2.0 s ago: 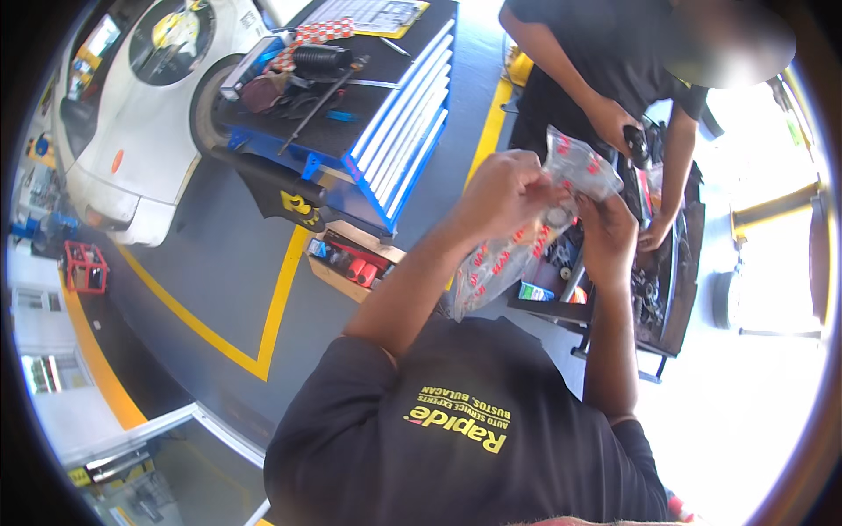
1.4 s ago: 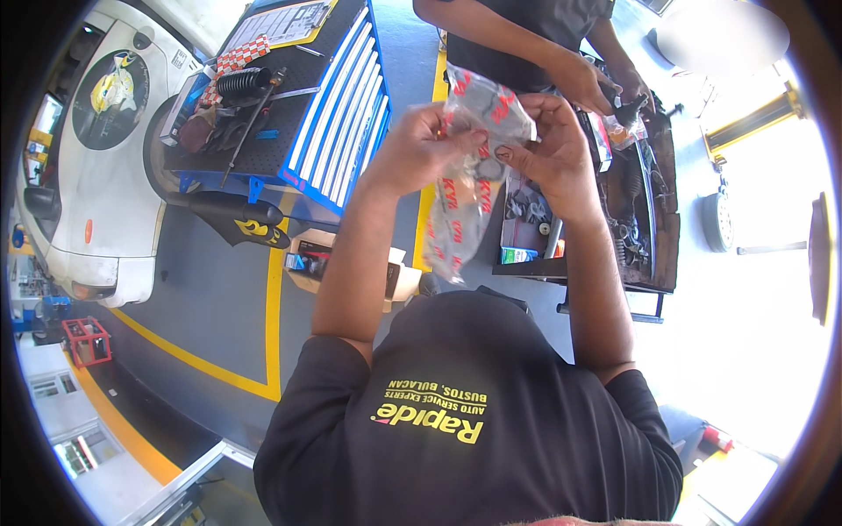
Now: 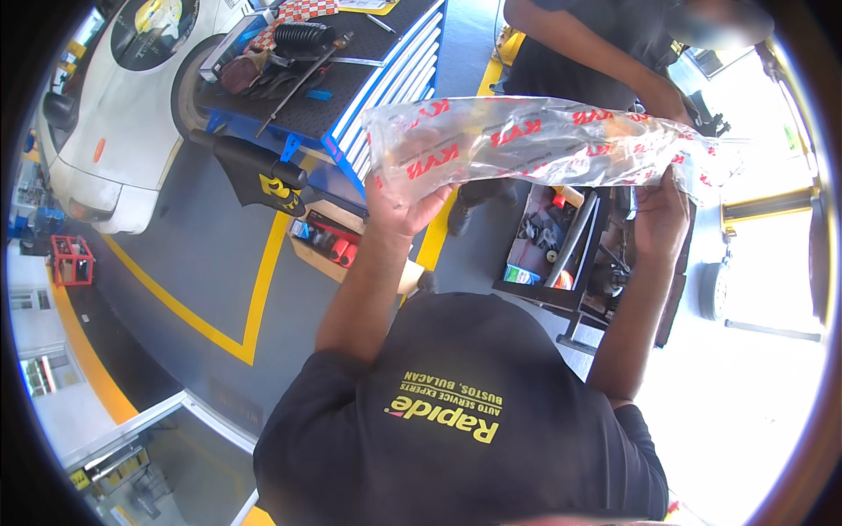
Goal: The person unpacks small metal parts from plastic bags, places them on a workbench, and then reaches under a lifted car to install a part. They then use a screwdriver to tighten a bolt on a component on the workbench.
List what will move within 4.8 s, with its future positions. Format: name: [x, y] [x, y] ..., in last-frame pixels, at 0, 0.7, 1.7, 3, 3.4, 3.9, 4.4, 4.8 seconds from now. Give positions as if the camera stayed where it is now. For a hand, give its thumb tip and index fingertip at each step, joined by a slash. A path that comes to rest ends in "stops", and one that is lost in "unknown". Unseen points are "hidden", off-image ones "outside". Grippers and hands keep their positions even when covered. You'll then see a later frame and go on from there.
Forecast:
long clear plastic bag with red KYB print: [539, 141] [563, 146] [593, 150] [555, 192] [608, 241] [637, 271] [660, 307] [660, 310]
left hand: [375, 150]/[424, 119] [482, 146]/[495, 98] [490, 151]/[492, 111] [520, 172]/[535, 164] [592, 239]/[592, 233] [620, 273]/[616, 267] [651, 312]/[649, 306] [648, 309]/[649, 307]
right hand: [673, 171]/[664, 158] [667, 190]/[659, 166] [675, 192]/[663, 158] [563, 246]/[549, 232] [635, 254]/[628, 239] [655, 290]/[649, 268] [668, 322]/[674, 305] [665, 338]/[673, 317]

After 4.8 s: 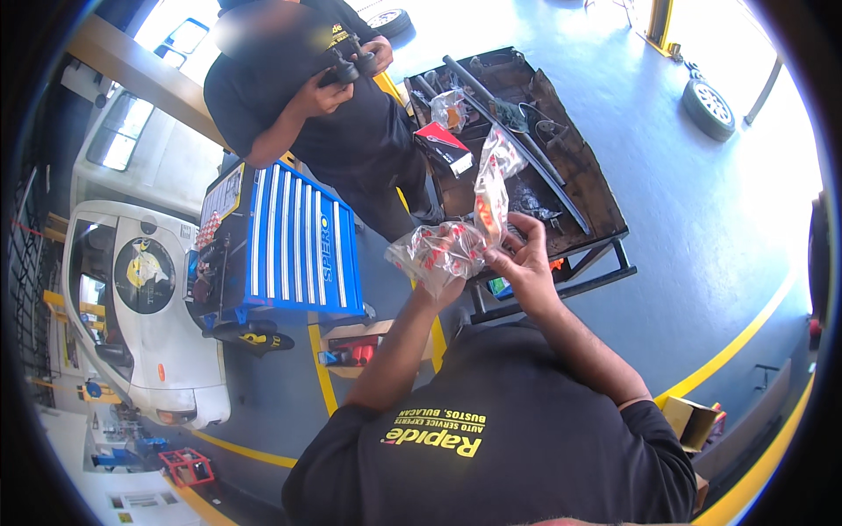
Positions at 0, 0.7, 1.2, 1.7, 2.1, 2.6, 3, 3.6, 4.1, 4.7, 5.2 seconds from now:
long clear plastic bag with red KYB print: [471, 230] [447, 238] [424, 240] [443, 220] [451, 208] [470, 200] [465, 207] [459, 209] [438, 218] [441, 223] [434, 229]
left hand: [459, 241]/[467, 236] [464, 236]/[464, 228] [452, 243]/[447, 227] [430, 236]/[425, 204] [416, 238]/[412, 198] [431, 242]/[413, 208] [430, 247]/[420, 206] [445, 254]/[442, 214] [462, 227]/[431, 190] [446, 243]/[434, 203] [460, 232]/[438, 201]
right hand: [487, 252]/[511, 215] [474, 253]/[489, 241] [455, 245]/[451, 230] [466, 304]/[457, 296] [503, 199]/[482, 192] [522, 186]/[515, 173] [501, 202]/[491, 194] [487, 201]/[493, 200] [485, 199]/[480, 209] [488, 209]/[484, 200] [493, 213]/[484, 208]

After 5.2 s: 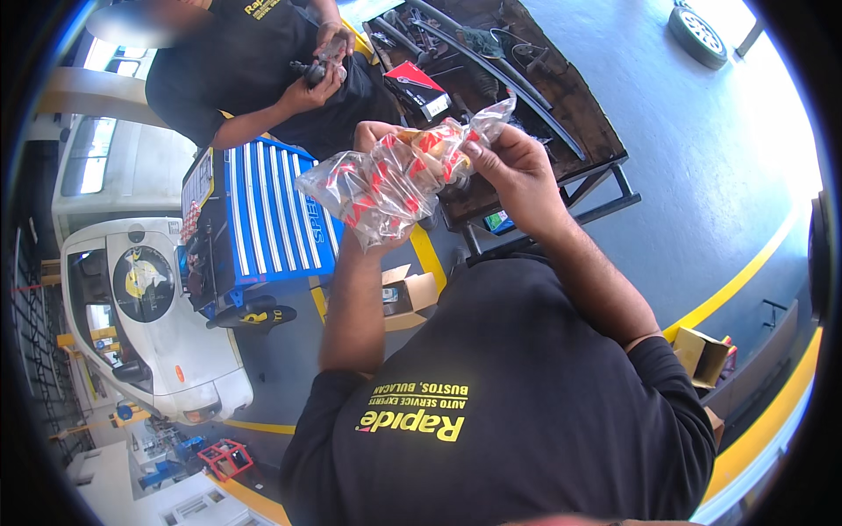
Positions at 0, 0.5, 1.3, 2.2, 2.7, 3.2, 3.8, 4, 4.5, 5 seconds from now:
long clear plastic bag with red KYB print: [401, 174] [421, 161] [437, 157] [457, 142] [492, 129] [518, 160] [615, 121] [638, 57] [506, 45] [528, 27]
small clear bag with metal washer: hidden hidden hidden [420, 117] [461, 114] [457, 127] [444, 175] [442, 177] [446, 199] [419, 235]
left hand: [433, 173]/[403, 141] [412, 178]/[404, 143] [440, 173]/[401, 137] [426, 142]/[432, 134] [448, 122]/[448, 108] [433, 126]/[434, 98] [433, 160]/[434, 149] [427, 162]/[430, 153] [434, 185]/[435, 176] [404, 227]/[404, 219]
right hand: [469, 146]/[458, 141] [480, 142]/[476, 127] [494, 136]/[495, 121] [569, 117]/[582, 94] [528, 112]/[510, 97] [584, 111]/[566, 96] [682, 117]/[687, 112] [683, 92]/[693, 93] [561, 62]/[575, 66] [582, 24]/[587, 31]

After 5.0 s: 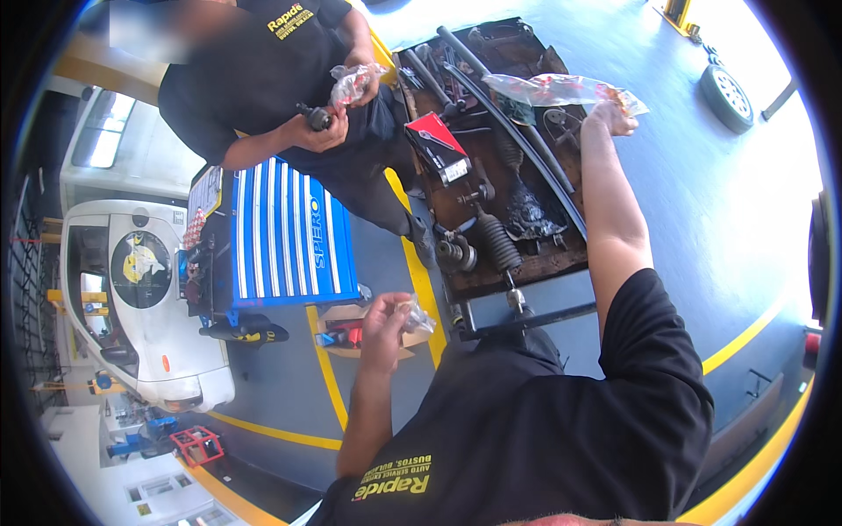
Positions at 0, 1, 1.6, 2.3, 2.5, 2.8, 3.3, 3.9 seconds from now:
long clear plastic bag with red KYB print: [566, 92] [525, 89] stops
small clear bag with metal washer: [417, 317] [412, 275] [432, 271] [465, 287] [456, 292] [464, 277] [464, 279] [456, 305]
left hand: [404, 307]/[405, 299] [397, 285]/[391, 255] [439, 294]/[422, 248] [429, 304]/[434, 294] [410, 294]/[423, 290] [427, 294]/[442, 290] [444, 299]/[443, 292] [447, 306]/[441, 295]
right hand: [622, 97]/[625, 105] [559, 144]/[559, 106] [455, 281]/[452, 270] [481, 281]/[477, 276] [483, 287]/[478, 282] [492, 279]/[490, 262] [498, 271]/[493, 269] [464, 320]/[467, 301]

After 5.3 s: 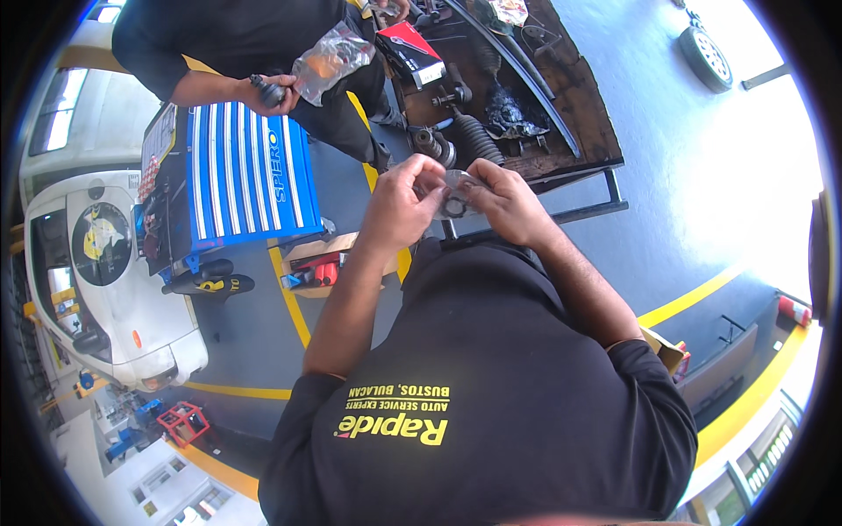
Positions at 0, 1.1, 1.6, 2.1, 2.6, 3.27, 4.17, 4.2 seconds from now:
small clear bag with metal washer: [457, 197] [416, 212] [385, 237] [338, 233] [338, 236] [343, 244] [363, 283] [364, 278]
left hand: [449, 185]/[438, 179] [406, 199]/[404, 195] [377, 224]/[373, 225] [318, 229]/[323, 227] [328, 231]/[329, 228] [338, 231]/[337, 229] [354, 282]/[353, 279] [354, 275]/[352, 272]
right hand: [464, 185]/[470, 184] [406, 176]/[416, 185] [362, 222]/[375, 224] [337, 213]/[345, 222] [352, 231]/[363, 231] [430, 211]/[433, 199] [439, 83]/[427, 64] [447, 74]/[435, 55]

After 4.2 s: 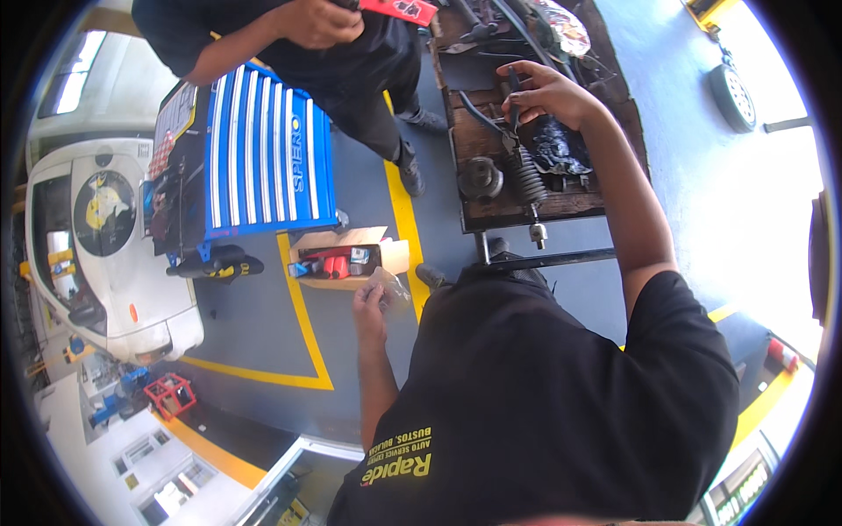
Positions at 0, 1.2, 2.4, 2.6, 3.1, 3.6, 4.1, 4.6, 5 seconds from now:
small clear bag with metal washer: [388, 289] [617, 242] [611, 167] [615, 177] [618, 186] [610, 174] [621, 163] [653, 169] [650, 175]
dark-handled cutting pliers: [500, 121] [639, 245] [624, 164] [625, 167] [624, 168] [626, 142] hidden hidden hidden
left hand: [379, 286]/[377, 282] [625, 229]/[632, 232] [615, 165]/[605, 160] [616, 167]/[611, 162] [620, 178]/[614, 178] [603, 169]/[605, 172] [625, 179]/[621, 172] [635, 183]/[629, 176] [636, 191]/[633, 196]
right hand: [510, 102]/[497, 76] [643, 272]/[645, 229] [632, 186]/[625, 172] [631, 186]/[623, 172] [632, 187]/[623, 168] [631, 170]/[630, 146] [632, 166]/[629, 158] [659, 188]/[651, 161] [657, 191]/[649, 174]

